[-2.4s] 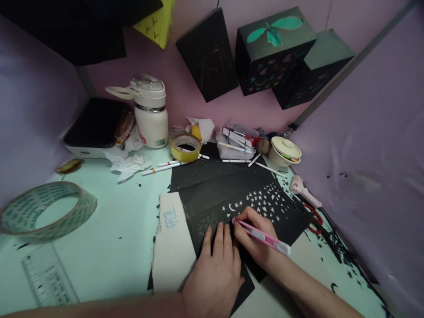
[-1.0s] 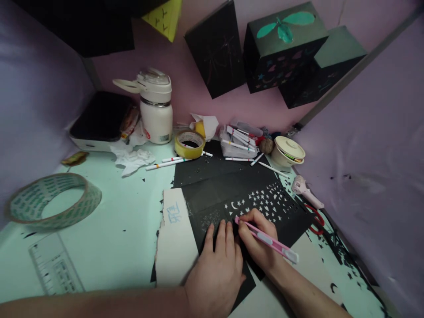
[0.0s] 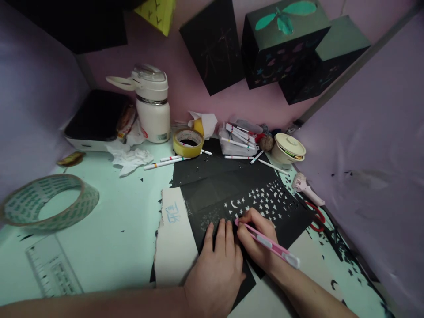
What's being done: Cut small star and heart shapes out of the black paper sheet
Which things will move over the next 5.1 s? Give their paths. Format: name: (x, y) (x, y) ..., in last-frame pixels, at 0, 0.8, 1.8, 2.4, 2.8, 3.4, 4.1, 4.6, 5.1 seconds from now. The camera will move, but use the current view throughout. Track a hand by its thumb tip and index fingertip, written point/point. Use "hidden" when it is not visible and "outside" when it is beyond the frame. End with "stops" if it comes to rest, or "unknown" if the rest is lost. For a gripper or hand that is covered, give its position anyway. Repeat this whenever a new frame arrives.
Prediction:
pink craft knife pen: (267, 243) (267, 241) (267, 241) (268, 241) (278, 231) (271, 229) (271, 241) (273, 246) (270, 245)
right hand: (240, 224)/(242, 229) (240, 223)/(241, 227) (241, 223)/(242, 227) (241, 226)/(243, 230) (248, 223)/(250, 226) (245, 221)/(248, 228) (244, 228)/(246, 234) (245, 229)/(249, 241) (242, 229)/(248, 240)

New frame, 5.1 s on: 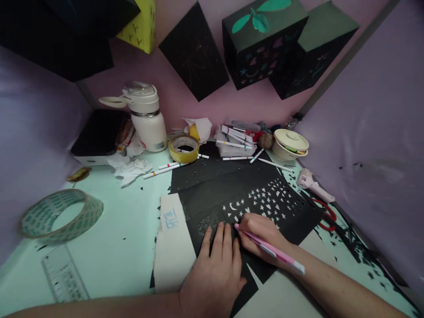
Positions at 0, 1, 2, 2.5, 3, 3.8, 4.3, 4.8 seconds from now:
pink craft knife pen: (269, 248) (274, 232) (269, 230) (270, 231) (271, 232) (262, 233) (273, 219) (325, 192)
left hand: (248, 273)/(237, 238) (248, 274)/(238, 239) (247, 275)/(238, 239) (248, 274)/(238, 238) (247, 274)/(238, 238) (248, 273)/(239, 240) (248, 276)/(239, 241) (254, 310)/(233, 244)
right hand: (240, 232)/(246, 243) (245, 221)/(249, 228) (243, 224)/(245, 228) (243, 224)/(246, 230) (243, 225)/(245, 230) (236, 222)/(235, 209) (249, 201)/(252, 190) (313, 176)/(321, 169)

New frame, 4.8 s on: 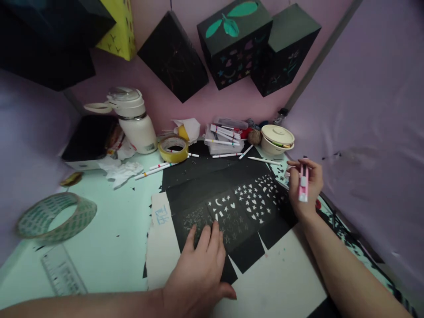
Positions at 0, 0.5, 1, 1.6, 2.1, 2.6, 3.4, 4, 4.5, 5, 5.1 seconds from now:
pink craft knife pen: (303, 182) (287, 193) (284, 193) (285, 193) (293, 191) (283, 194) (264, 201) (262, 212) (262, 205) (263, 210) (262, 212)
left hand: (239, 293)/(221, 236) outside/(252, 261) outside/(252, 262) outside/(253, 261) outside/(253, 260) (252, 317)/(245, 246) (240, 309)/(246, 256) (240, 312)/(245, 258) (238, 307)/(245, 258) stops
right hand: (293, 167)/(299, 161) (268, 178)/(269, 173) (266, 180)/(265, 175) (266, 179)/(265, 173) (274, 175)/(265, 170) unknown

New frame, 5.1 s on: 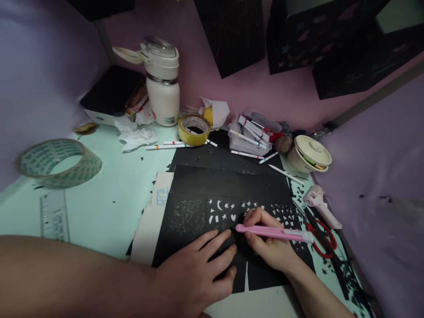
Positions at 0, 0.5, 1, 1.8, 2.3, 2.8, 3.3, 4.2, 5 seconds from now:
pink craft knife pen: (274, 233) (270, 233) (269, 228) (270, 225) (271, 225) (271, 230) (270, 229) (273, 228) (277, 252)

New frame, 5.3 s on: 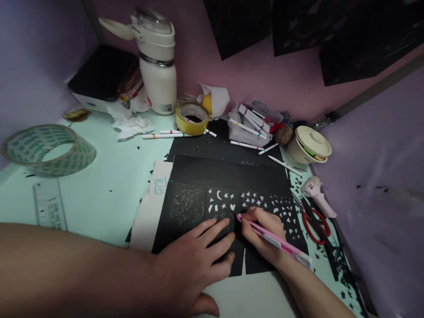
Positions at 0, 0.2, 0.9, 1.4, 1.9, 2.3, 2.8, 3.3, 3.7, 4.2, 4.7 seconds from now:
pink craft knife pen: (274, 239) (274, 240) (265, 254) (263, 253) (260, 258) (258, 258) (266, 260) (271, 220) stops
right hand: (243, 221)/(245, 228) (243, 220)/(246, 229) (240, 223)/(242, 233) (240, 223)/(243, 235) (238, 226)/(241, 239) (239, 225)/(242, 240) (242, 228)/(244, 240) (246, 217)/(244, 217) stops

